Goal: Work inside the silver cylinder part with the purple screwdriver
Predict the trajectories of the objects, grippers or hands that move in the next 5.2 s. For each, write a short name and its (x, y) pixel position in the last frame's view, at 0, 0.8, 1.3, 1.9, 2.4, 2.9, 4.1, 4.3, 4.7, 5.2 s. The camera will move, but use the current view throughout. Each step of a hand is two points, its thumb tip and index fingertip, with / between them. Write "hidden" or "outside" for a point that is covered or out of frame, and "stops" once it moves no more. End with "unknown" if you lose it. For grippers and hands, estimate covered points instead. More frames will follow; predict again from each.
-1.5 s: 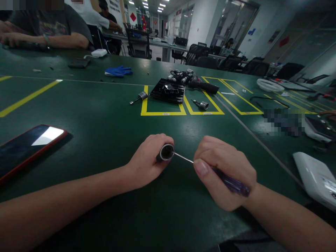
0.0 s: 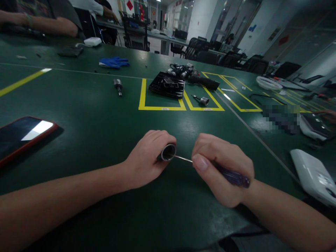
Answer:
purple screwdriver: (220, 172) (229, 172) (230, 172) (220, 142) (225, 152) (219, 153) (226, 160) (230, 142) (234, 130) (228, 153)
left hand: (169, 154)/(173, 152) (170, 155)/(174, 153) (169, 154)/(173, 151) (169, 151)/(172, 148) (169, 152)/(172, 148) (169, 151)/(172, 148) (172, 152)/(173, 147) (175, 156)/(173, 148) (178, 161)/(174, 150) (177, 159)/(175, 149)
right hand: (197, 160)/(202, 177) (204, 160)/(213, 180) (203, 158)/(213, 177) (201, 129)/(202, 148) (205, 138)/(207, 156) (198, 140)/(203, 159) (202, 145)/(208, 165) (207, 127)/(211, 147) (201, 114)/(210, 141) (191, 139)/(212, 164)

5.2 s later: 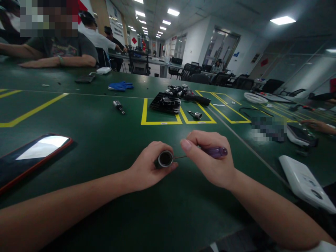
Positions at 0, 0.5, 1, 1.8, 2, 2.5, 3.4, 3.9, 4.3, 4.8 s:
purple screwdriver: (206, 152) (205, 157) (202, 143) (177, 131) (184, 133) (184, 144) (190, 139) (189, 145) (188, 146) (191, 142)
right hand: (181, 144)/(196, 161) (184, 148)/(191, 164) (192, 132)/(194, 147) (160, 138)/(169, 145) (170, 137)/(177, 146) (170, 150)/(172, 152) (176, 144)/(180, 148) (175, 152)/(178, 155) (175, 152)/(176, 155) (177, 147)/(180, 151)

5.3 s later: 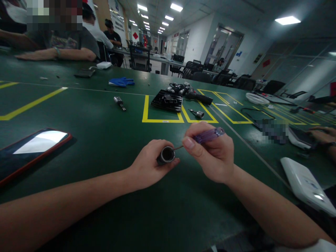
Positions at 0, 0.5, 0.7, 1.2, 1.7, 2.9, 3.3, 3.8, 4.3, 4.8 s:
purple screwdriver: (200, 139) (203, 146) (203, 147) (196, 136) (198, 136) (185, 134) (191, 133) (202, 141) (205, 139) (199, 143)
left hand: (177, 161)/(173, 153) (176, 158)/(172, 152) (176, 158)/(172, 152) (173, 153)/(170, 150) (174, 154)/(170, 149) (174, 160)/(175, 149) stops
right hand: (184, 143)/(187, 146) (188, 149)/(189, 152) (187, 149)/(188, 154) (188, 134)/(188, 137) (189, 136)/(188, 138) (168, 139)/(179, 151) (172, 137)/(177, 143) (185, 145)/(189, 153) (189, 143)/(189, 148) (183, 147)/(185, 153)

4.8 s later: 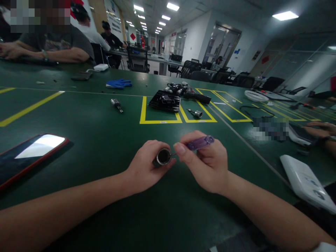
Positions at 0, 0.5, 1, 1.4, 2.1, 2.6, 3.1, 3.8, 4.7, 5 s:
purple screwdriver: (194, 146) (198, 147) (196, 138) (202, 144) (196, 162) (196, 161) (195, 151) (195, 135) (176, 132) (174, 125)
left hand: (172, 160)/(170, 155) (173, 160)/(169, 154) (174, 161)/(170, 154) (174, 160)/(170, 153) (173, 160)/(169, 154) (173, 158)/(168, 153) (173, 159)/(169, 154) (172, 158)/(169, 153) (175, 163)/(172, 156) (176, 169)/(171, 161)
right hand: (177, 150)/(179, 156) (182, 149)/(183, 152) (182, 139)/(183, 145) (186, 148)/(187, 151) (179, 166)/(179, 166) (184, 166)/(181, 166) (182, 155)/(182, 157) (189, 132)/(190, 136) (158, 138)/(168, 143) (155, 133)/(167, 142)

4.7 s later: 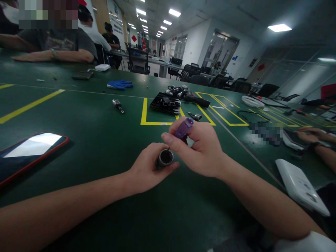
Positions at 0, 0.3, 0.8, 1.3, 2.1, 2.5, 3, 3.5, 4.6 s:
purple screwdriver: (180, 133) (178, 127) (184, 124) (185, 132) (185, 136) (187, 146) (189, 146) (187, 145) (201, 145)
right hand: (164, 139)/(172, 144) (161, 134)/(172, 143) (169, 131)/(178, 140) (167, 142)/(175, 148) (168, 145)/(176, 153) (171, 156)/(176, 160) (175, 155)/(178, 158) (173, 157)/(177, 159) (187, 150)/(189, 152)

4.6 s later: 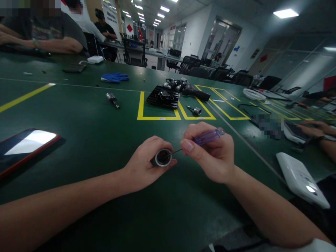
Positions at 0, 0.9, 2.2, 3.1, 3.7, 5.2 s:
purple screwdriver: (200, 140) (191, 131) (207, 135) (203, 145) (203, 140) (185, 135)
left hand: (173, 161)/(172, 153) (173, 159)/(171, 154) (173, 160)/(171, 152) (173, 158)/(170, 152) (173, 159)/(170, 153) (174, 168)/(175, 157)
right hand: (184, 147)/(186, 149) (183, 129)/(185, 133) (193, 136)/(194, 142) (186, 152)/(188, 152) (187, 145)/(189, 148) (159, 146)/(174, 159)

